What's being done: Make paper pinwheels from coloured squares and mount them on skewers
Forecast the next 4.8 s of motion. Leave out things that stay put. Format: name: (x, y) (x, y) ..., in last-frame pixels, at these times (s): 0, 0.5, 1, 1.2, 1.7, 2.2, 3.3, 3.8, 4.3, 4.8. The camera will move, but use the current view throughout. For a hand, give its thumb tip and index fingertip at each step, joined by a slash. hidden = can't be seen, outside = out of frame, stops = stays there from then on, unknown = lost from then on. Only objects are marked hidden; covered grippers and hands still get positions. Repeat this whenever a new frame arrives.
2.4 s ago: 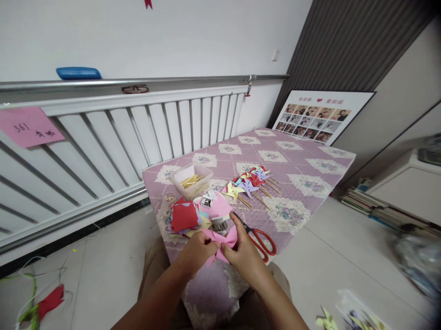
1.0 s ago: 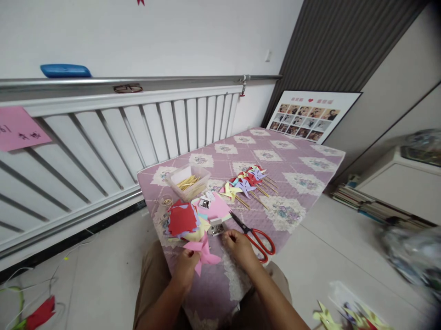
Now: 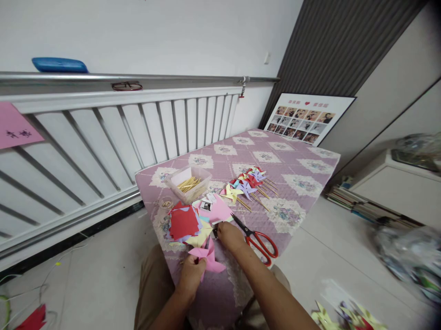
pink paper pinwheel: (207, 256) (209, 255) (223, 250) (230, 249) (234, 249) (234, 248) (236, 251) (238, 253) (242, 256) (247, 260)
left hand: (207, 258)/(207, 257) (208, 254)/(209, 254) (217, 248)/(218, 260) (223, 249)/(223, 261) (234, 255)/(235, 266) (235, 255)/(236, 267) (236, 257)/(241, 264) (235, 259)/(242, 263) (235, 259)/(244, 262) (233, 262)/(240, 264)
right hand: (215, 230)/(217, 230) (234, 247)/(238, 255) (250, 250)/(250, 259) (250, 256)/(250, 262) (247, 260)/(242, 266) (247, 258)/(245, 265) (247, 262)/(243, 267) (245, 263)/(244, 270) (244, 261)/(250, 249) (247, 263)/(239, 258)

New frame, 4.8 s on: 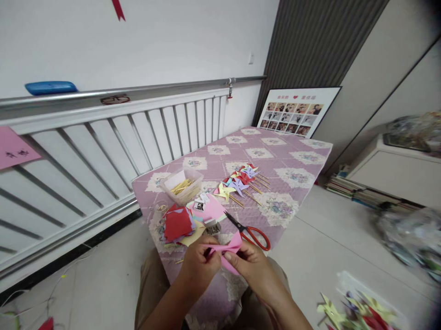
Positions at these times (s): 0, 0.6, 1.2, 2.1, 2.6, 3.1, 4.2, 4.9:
pink paper pinwheel: (226, 249) (227, 252) (225, 250) (221, 250) (200, 247) (193, 265) (197, 280) (187, 251)
wooden skewer: (179, 262) (179, 262) (179, 262) (179, 262) (179, 262) (179, 262) (186, 254) (203, 257)
small metal pin: hidden hidden hidden (219, 251) (199, 246) (193, 265) (196, 280) (186, 250)
left hand: (215, 253)/(221, 254) (215, 254)/(219, 256) (215, 253)/(218, 254) (215, 254)/(218, 257) (197, 244)/(196, 245) (194, 261)/(194, 260) (195, 277)/(194, 275) (186, 249)/(186, 243)
right hand: (223, 251)/(219, 249) (225, 255)/(223, 252) (222, 251)/(220, 248) (217, 249)/(215, 248) (234, 235)/(231, 237) (219, 250)/(221, 255) (212, 259)/(210, 264) (225, 264)/(224, 268)

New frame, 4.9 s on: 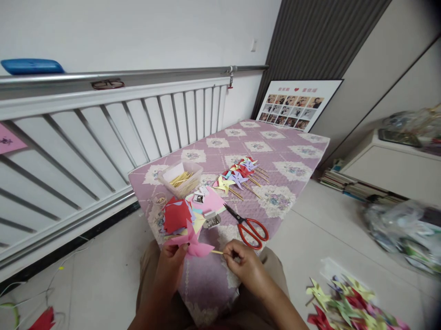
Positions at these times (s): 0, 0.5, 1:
pink paper pinwheel: (190, 244) (202, 252) (201, 247)
wooden skewer: (215, 252) (239, 247) hidden
left hand: (189, 242)/(189, 236) (198, 251)/(198, 249) (201, 241)/(198, 242)
right hand: (227, 255)/(227, 259) (222, 244)/(223, 244) (227, 243)/(223, 237)

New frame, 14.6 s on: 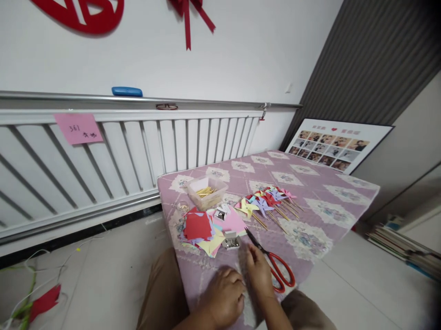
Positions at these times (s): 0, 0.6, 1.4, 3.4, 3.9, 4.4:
red paper square: (197, 225) (199, 224) (198, 224) (230, 261) (225, 261) (224, 260)
left hand: (242, 297)/(247, 293) (195, 239)/(198, 234) (193, 233)/(197, 232) (223, 266)/(227, 266) (222, 261)/(226, 261) (220, 260)/(219, 250)

